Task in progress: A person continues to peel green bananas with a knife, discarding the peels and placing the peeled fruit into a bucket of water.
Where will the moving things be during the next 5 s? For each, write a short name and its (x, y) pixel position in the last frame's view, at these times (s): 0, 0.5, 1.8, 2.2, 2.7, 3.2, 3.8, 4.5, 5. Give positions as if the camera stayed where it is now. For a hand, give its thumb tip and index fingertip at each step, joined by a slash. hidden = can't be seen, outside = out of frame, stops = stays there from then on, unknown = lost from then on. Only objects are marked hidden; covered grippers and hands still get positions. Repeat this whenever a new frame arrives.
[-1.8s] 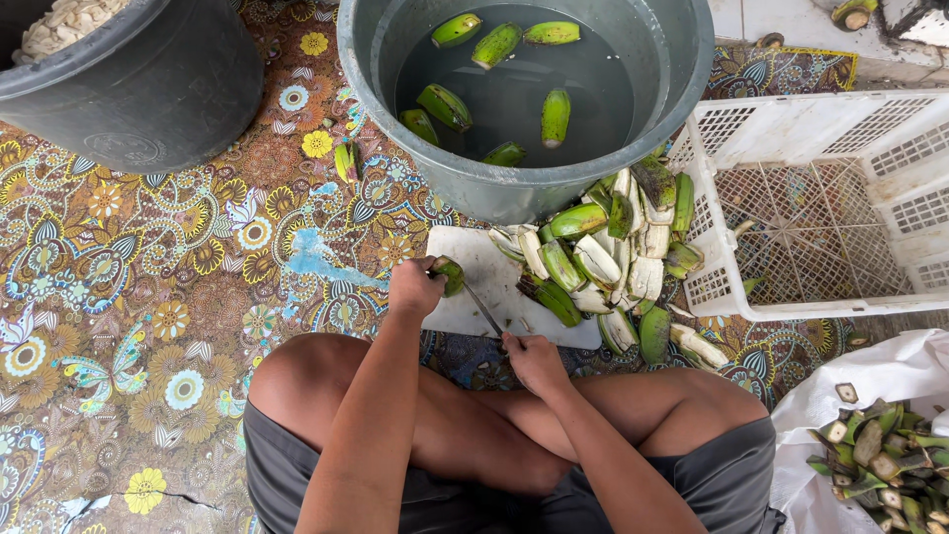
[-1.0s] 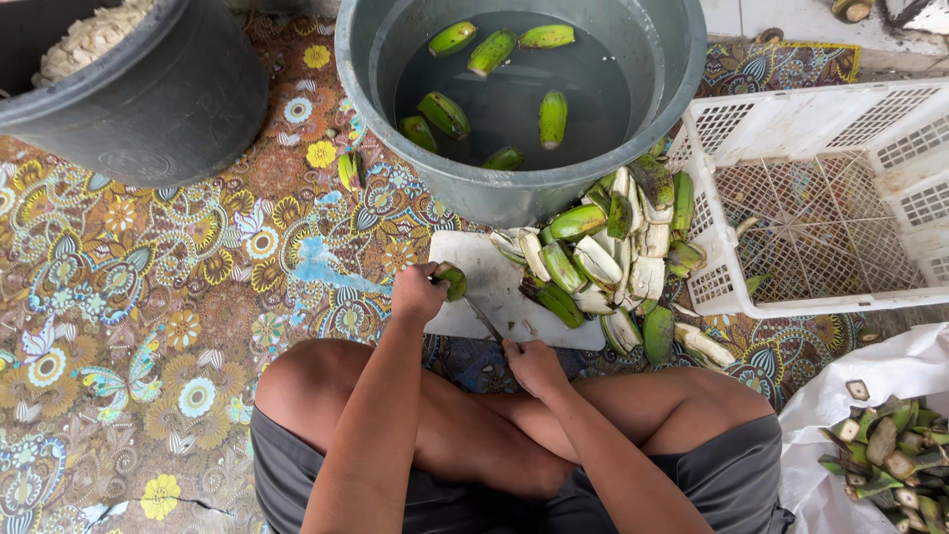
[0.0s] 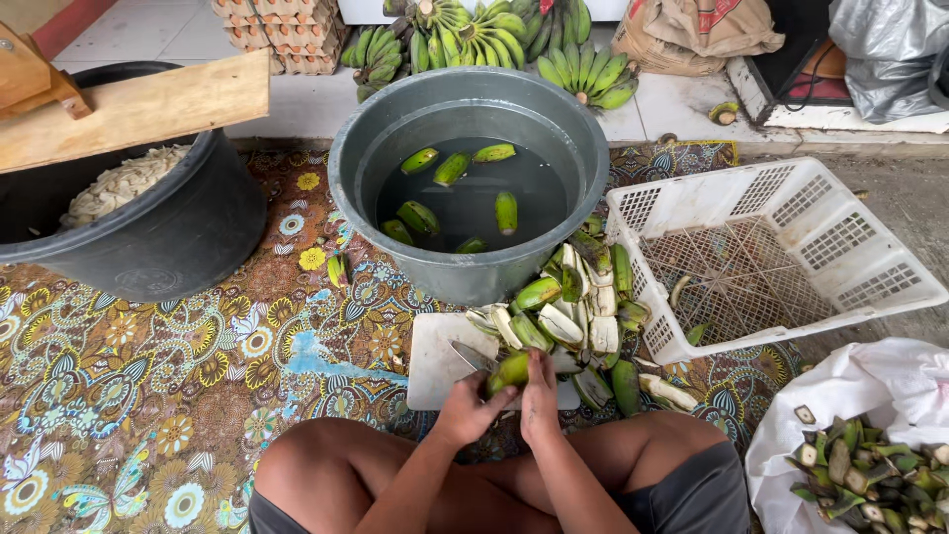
green banana: (510, 371) (522, 385) (510, 384) (510, 395) (507, 397) (504, 396) (516, 388) (502, 365) (453, 360)
left hand: (510, 397)/(501, 396) (512, 396)/(508, 413) (500, 394)/(505, 397) (508, 390)/(510, 395) (496, 395)/(505, 399) (490, 386)/(499, 411) (511, 399)/(514, 398) (493, 377)/(482, 377) (457, 364)/(446, 350)
right hand: (535, 360)/(537, 355) (542, 380)/(529, 375) (527, 371)/(512, 377) (522, 368)/(509, 376) (514, 372)/(505, 381) (518, 370)/(506, 380) (539, 364)/(523, 369) (537, 365)/(537, 363) (506, 395)/(520, 381)

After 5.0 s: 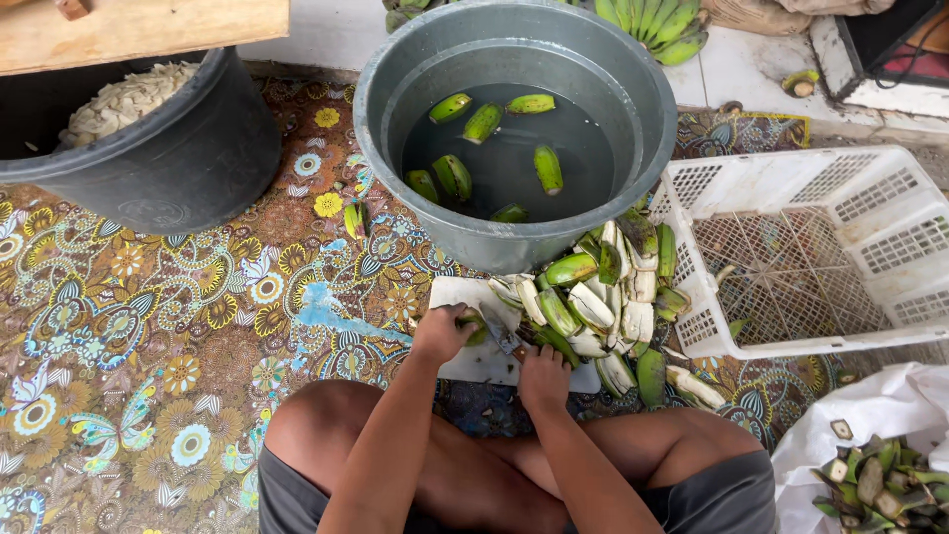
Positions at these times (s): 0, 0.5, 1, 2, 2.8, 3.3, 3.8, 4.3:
kitchen knife: (504, 338) (526, 337) (515, 353) (515, 358) (523, 334) (510, 316) stops
green banana: (472, 326) (469, 321) (470, 323) (471, 324) (467, 322) (539, 344) (540, 346) (536, 351)
left hand: (475, 331)/(465, 315) (471, 336)/(462, 320) (470, 338)/(463, 323) (471, 337)/(461, 320) (473, 334)/(465, 324) (538, 366)/(517, 378) (525, 363)/(518, 382) (531, 354)/(529, 367)
right hand: (523, 366)/(538, 353) (542, 368)/(549, 359) (534, 381)/(537, 371) (536, 386)/(537, 381) (541, 372)/(547, 367) (566, 348)/(569, 341) (563, 346)/(546, 356) (553, 340)/(549, 338)

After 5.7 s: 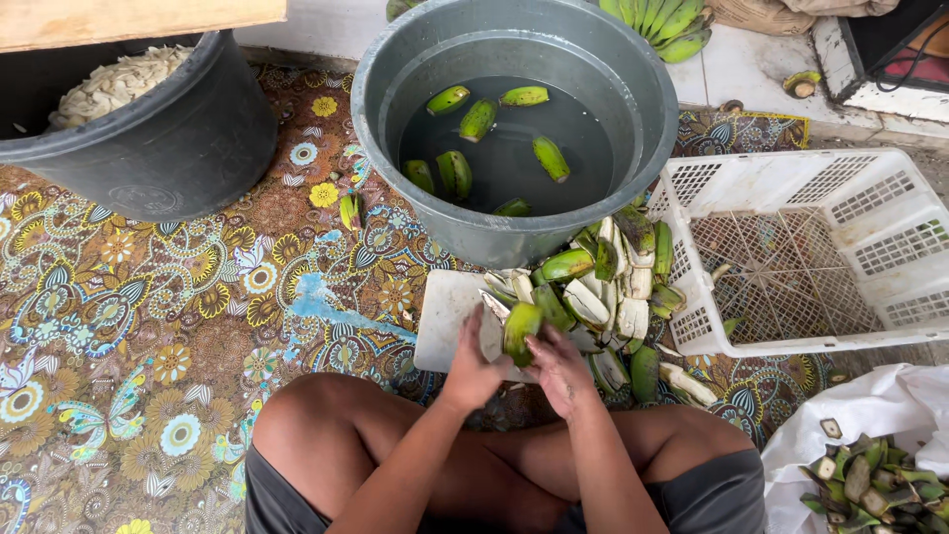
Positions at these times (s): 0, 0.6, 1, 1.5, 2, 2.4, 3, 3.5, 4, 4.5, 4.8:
kitchen knife: (497, 309) (509, 323) (509, 326) (516, 325) (495, 349) (492, 351) (490, 353) (489, 357) (490, 360) (498, 324) (498, 324)
green banana: (520, 332) (452, 313) (456, 318) (456, 317) (457, 319) (457, 320) (458, 320) (457, 321) (456, 320) (494, 306) (532, 347)
left hand: (514, 367)/(499, 320) (448, 336)/(455, 320) (448, 330)/(445, 312) (449, 329)/(449, 310) (453, 332)/(452, 314) (453, 333)/(453, 314) (454, 333)/(456, 315) (455, 334)/(453, 314) (455, 335)/(452, 316) (487, 332)/(477, 310) (527, 360)/(512, 367)
right hand: (524, 343)/(537, 334) (528, 362)/(545, 344) (528, 367)/(539, 359) (531, 369)/(538, 357) (516, 376)/(511, 366) (515, 377)/(511, 369) (516, 381)/(516, 377) (515, 382)/(518, 382) (514, 384)/(519, 381) (527, 336)/(531, 329) (556, 347)/(555, 340)

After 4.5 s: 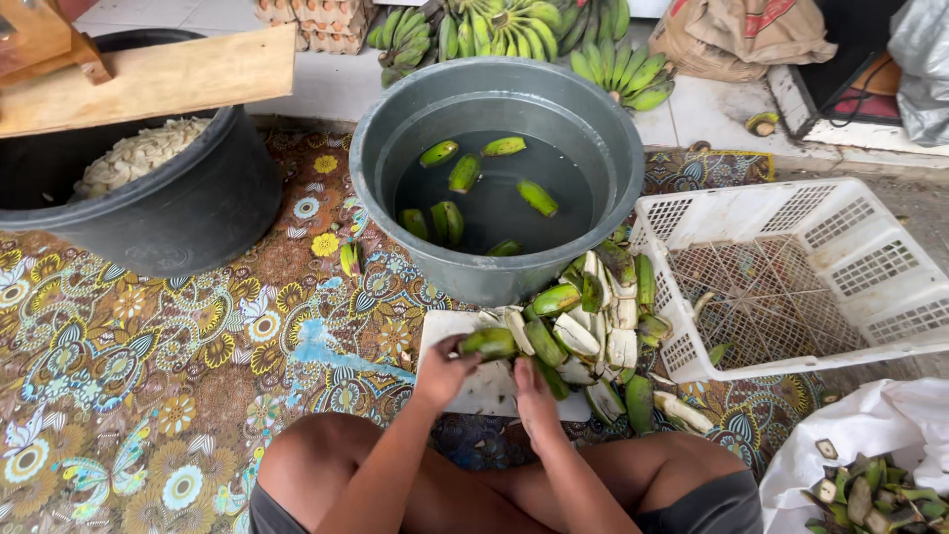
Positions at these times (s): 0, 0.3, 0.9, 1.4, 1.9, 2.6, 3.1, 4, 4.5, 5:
green banana: (489, 344) (527, 383) (528, 383) (526, 380) (524, 383) (522, 377) (502, 371) (524, 389) stops
left hand: (483, 369)/(473, 349) (521, 394)/(508, 402) (510, 395)/(508, 405) (524, 398)/(513, 405) (511, 402)/(508, 409) (510, 400)/(505, 392) (490, 383)/(493, 387) (522, 419)/(515, 408) (511, 394)/(503, 400) (519, 398)/(504, 398)
right hand: (522, 372)/(526, 365) (550, 381)/(551, 375) (549, 382)/(528, 396) (555, 378)/(544, 371) (559, 366)/(525, 373) (548, 365)/(526, 371) (519, 346)/(503, 364) (540, 367)/(535, 400) (548, 365)/(534, 375) (552, 376)/(534, 374)

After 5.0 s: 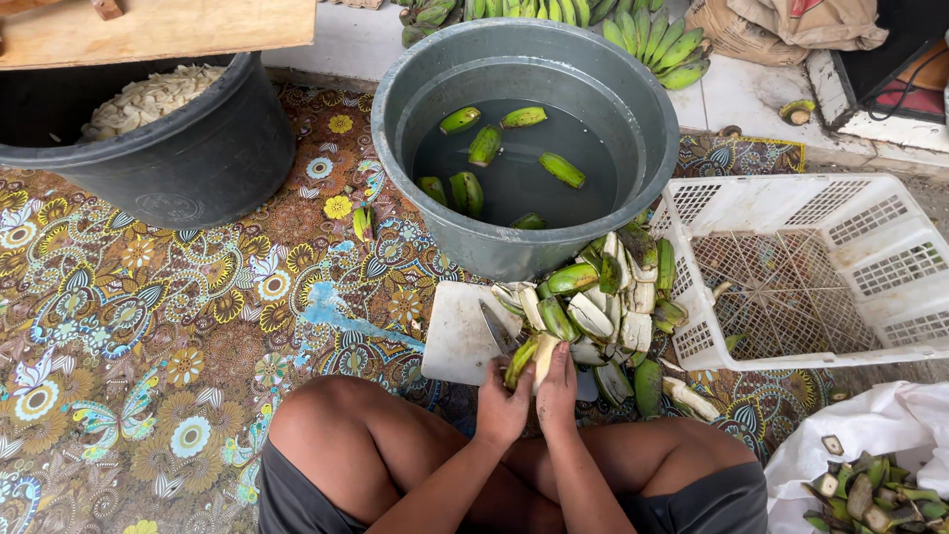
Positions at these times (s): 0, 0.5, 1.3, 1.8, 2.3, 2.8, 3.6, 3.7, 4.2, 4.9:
left hand: (531, 374)/(515, 373) (521, 374)/(519, 360) (528, 376)/(521, 374) (516, 381)/(514, 371) (535, 377)/(525, 367) (527, 381)/(521, 369) (512, 382)/(505, 370) (515, 383)/(509, 372) (529, 406)/(520, 376) (522, 393)/(516, 380)
right hand: (565, 354)/(546, 351) (551, 356)/(533, 371) (561, 337)/(554, 346) (571, 343)/(555, 356) (573, 344)/(551, 346) (569, 337)/(549, 356) (545, 333)/(539, 361) (547, 329)/(537, 363) (561, 344)/(551, 363) (562, 355)/(560, 350)

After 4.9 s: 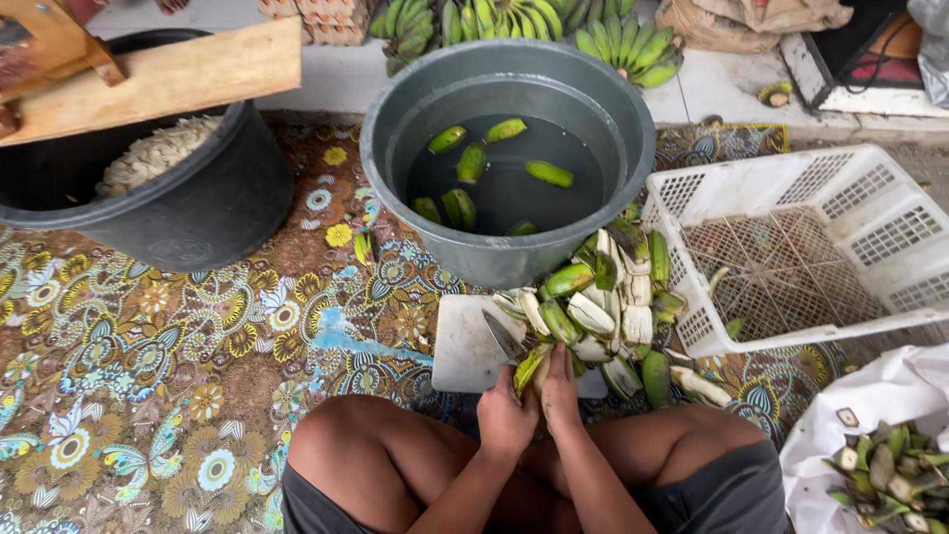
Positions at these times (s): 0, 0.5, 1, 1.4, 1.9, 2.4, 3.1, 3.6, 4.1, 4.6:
green banana: (534, 368) (520, 362) (531, 385) (580, 367) (582, 375) (561, 370) (550, 369) (555, 356) (542, 374) (519, 371)
banana peel: hidden hidden (491, 356) (570, 305) (582, 301) stops
left hand: (529, 396)/(522, 383) (527, 377)/(503, 372) (495, 364)/(470, 364) (560, 315)/(536, 305) (569, 388)/(572, 374) (548, 380)/(560, 375) (536, 378)/(539, 391) (563, 390)/(547, 355) (556, 403)/(555, 368) (547, 394)/(532, 379)
right hand: (565, 355)/(564, 350) (551, 356)/(539, 368) (562, 350)/(516, 371) (593, 338)/(583, 339) (624, 342)/(588, 358) (590, 351)/(558, 352) (543, 351)/(534, 359) (579, 340)/(565, 340) (541, 367)/(528, 347) (522, 385)/(527, 368)

